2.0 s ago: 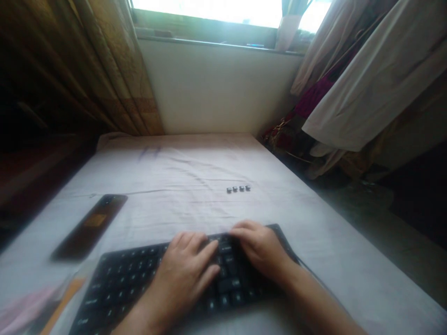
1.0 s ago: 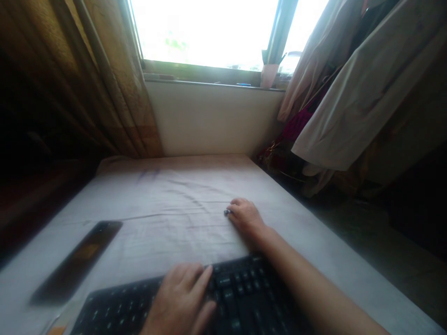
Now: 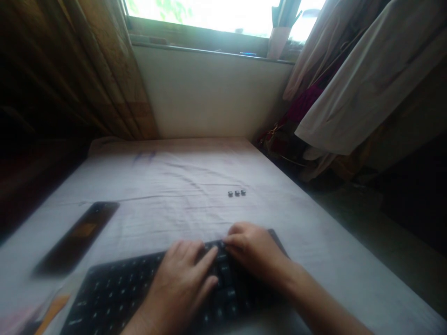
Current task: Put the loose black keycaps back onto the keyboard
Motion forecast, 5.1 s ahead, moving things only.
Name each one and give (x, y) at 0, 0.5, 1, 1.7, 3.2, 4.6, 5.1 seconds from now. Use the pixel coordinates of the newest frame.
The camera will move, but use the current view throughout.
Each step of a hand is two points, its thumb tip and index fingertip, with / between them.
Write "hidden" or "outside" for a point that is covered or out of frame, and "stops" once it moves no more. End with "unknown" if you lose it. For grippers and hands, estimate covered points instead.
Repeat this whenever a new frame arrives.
black keycap: (230, 195) (230, 195) (230, 195) (230, 195) (230, 195) (231, 192) (234, 215)
left hand: (207, 271)/(216, 250) (216, 268)/(222, 246) (216, 268)/(223, 247) (213, 266)/(218, 246) (216, 267)/(221, 250) (206, 262)/(213, 240) (210, 262)/(214, 240)
right hand: (226, 244)/(225, 249) (226, 244)/(225, 249) (227, 243)/(223, 247) (231, 242)/(224, 242) (229, 249)/(224, 252) (233, 192)/(232, 195) (238, 217)/(233, 216)

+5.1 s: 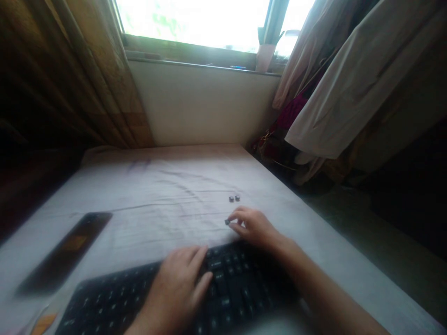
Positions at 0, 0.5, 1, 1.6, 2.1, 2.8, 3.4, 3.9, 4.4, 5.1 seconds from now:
black keycap: (227, 221) (226, 247) hidden hidden hidden hidden hidden hidden hidden hidden
black keycap: (231, 199) (231, 199) (231, 199) (231, 199) (231, 199) (231, 198) (234, 244) hidden hidden hidden
left hand: (205, 271)/(208, 248) (208, 270)/(219, 253) (217, 271)/(226, 252) (220, 271)/(226, 254) (217, 270)/(223, 250) (214, 269)/(223, 250) (215, 270)/(223, 250) (222, 270)/(231, 251) (227, 269)/(233, 250) (228, 268)/(233, 252)
right hand: (233, 223)/(228, 222) (230, 249)/(228, 252) (229, 250)/(229, 254) (232, 250)/(225, 247) (241, 200)/(236, 199) (233, 199)/(231, 200) (239, 246)/(233, 246) (236, 246)/(237, 252) (237, 247)/(234, 251) (239, 242)/(233, 244)

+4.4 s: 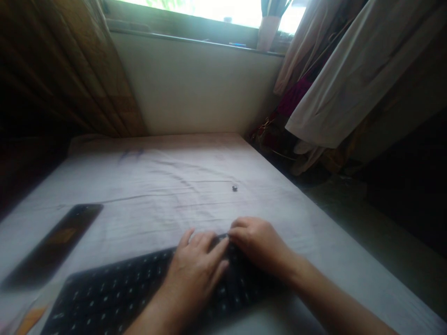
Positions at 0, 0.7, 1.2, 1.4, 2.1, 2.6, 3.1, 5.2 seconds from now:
black keycap: (235, 188) (235, 188) (235, 188) (234, 188) (239, 234) hidden hidden hidden
dark smartphone: (57, 243) (57, 243) (57, 243) (57, 243) (57, 243) (57, 243) (57, 243) (46, 231)
left hand: (223, 259)/(229, 241) (224, 259)/(229, 242) (223, 259)/(228, 241) (223, 259)/(226, 239) (219, 258)/(226, 238) (233, 259)/(239, 238) (234, 258)/(238, 238) (46, 224)/(56, 222)
right hand: (233, 237)/(230, 242) (235, 233)/(229, 235) (239, 190)/(234, 184) (236, 190)/(233, 187) (241, 235)/(235, 235) (238, 235)/(238, 241) (239, 235)/(235, 240) (258, 224)/(252, 226)

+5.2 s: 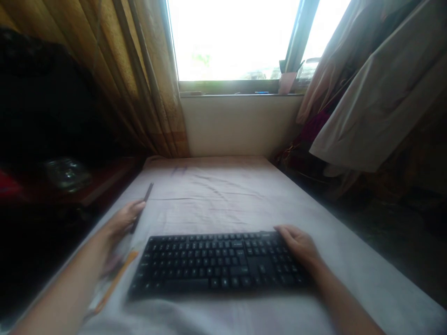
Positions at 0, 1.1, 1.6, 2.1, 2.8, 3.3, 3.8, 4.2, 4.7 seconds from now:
black keyboard: (221, 261) (221, 261) (218, 260) (230, 244) (258, 217) (257, 216) (258, 217) (258, 219) (261, 221)
right hand: (278, 227)/(274, 232) (278, 227)/(274, 231) (292, 233)/(283, 231) (293, 227)/(286, 220) (315, 211)/(317, 208) (342, 249)/(343, 247) (313, 211)/(316, 208) (315, 216)/(319, 210) (308, 216)/(310, 211)

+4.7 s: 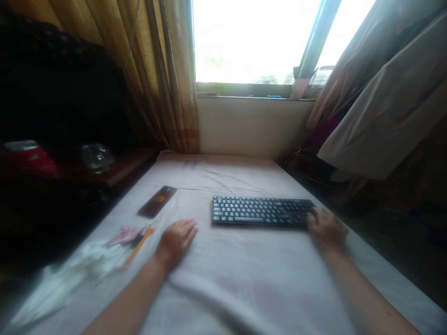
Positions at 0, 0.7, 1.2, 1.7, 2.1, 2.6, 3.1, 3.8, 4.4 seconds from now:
left hand: (196, 232)/(196, 224) (165, 253)/(172, 242) (240, 301)/(245, 264) (262, 273)/(260, 245) (291, 284)/(288, 253) (206, 248)/(203, 229) (233, 275)/(236, 248) (211, 268)/(222, 257) (206, 220)/(205, 208)
right hand: (311, 213)/(313, 209) (313, 222)/(308, 214) (310, 223)/(303, 215) (310, 205)/(304, 197) (302, 203)/(296, 196) (299, 211)/(293, 203) (287, 213)/(282, 205) (273, 239)/(265, 233) (311, 202)/(317, 195)

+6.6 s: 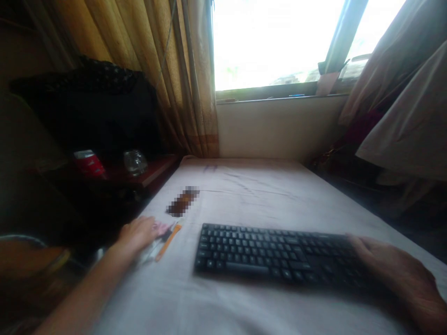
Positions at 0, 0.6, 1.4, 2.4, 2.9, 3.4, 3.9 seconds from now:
black keyboard: (281, 256) (279, 255) (272, 250) (261, 257) (258, 223) (278, 241) (275, 250)
small pink cloth: (160, 228) (190, 210) (270, 230) (335, 222) (366, 197) (344, 211) hidden
left hand: (162, 228)/(155, 227) (184, 209)/(186, 209) (233, 237)/(233, 226) (198, 246)/(193, 228) unknown

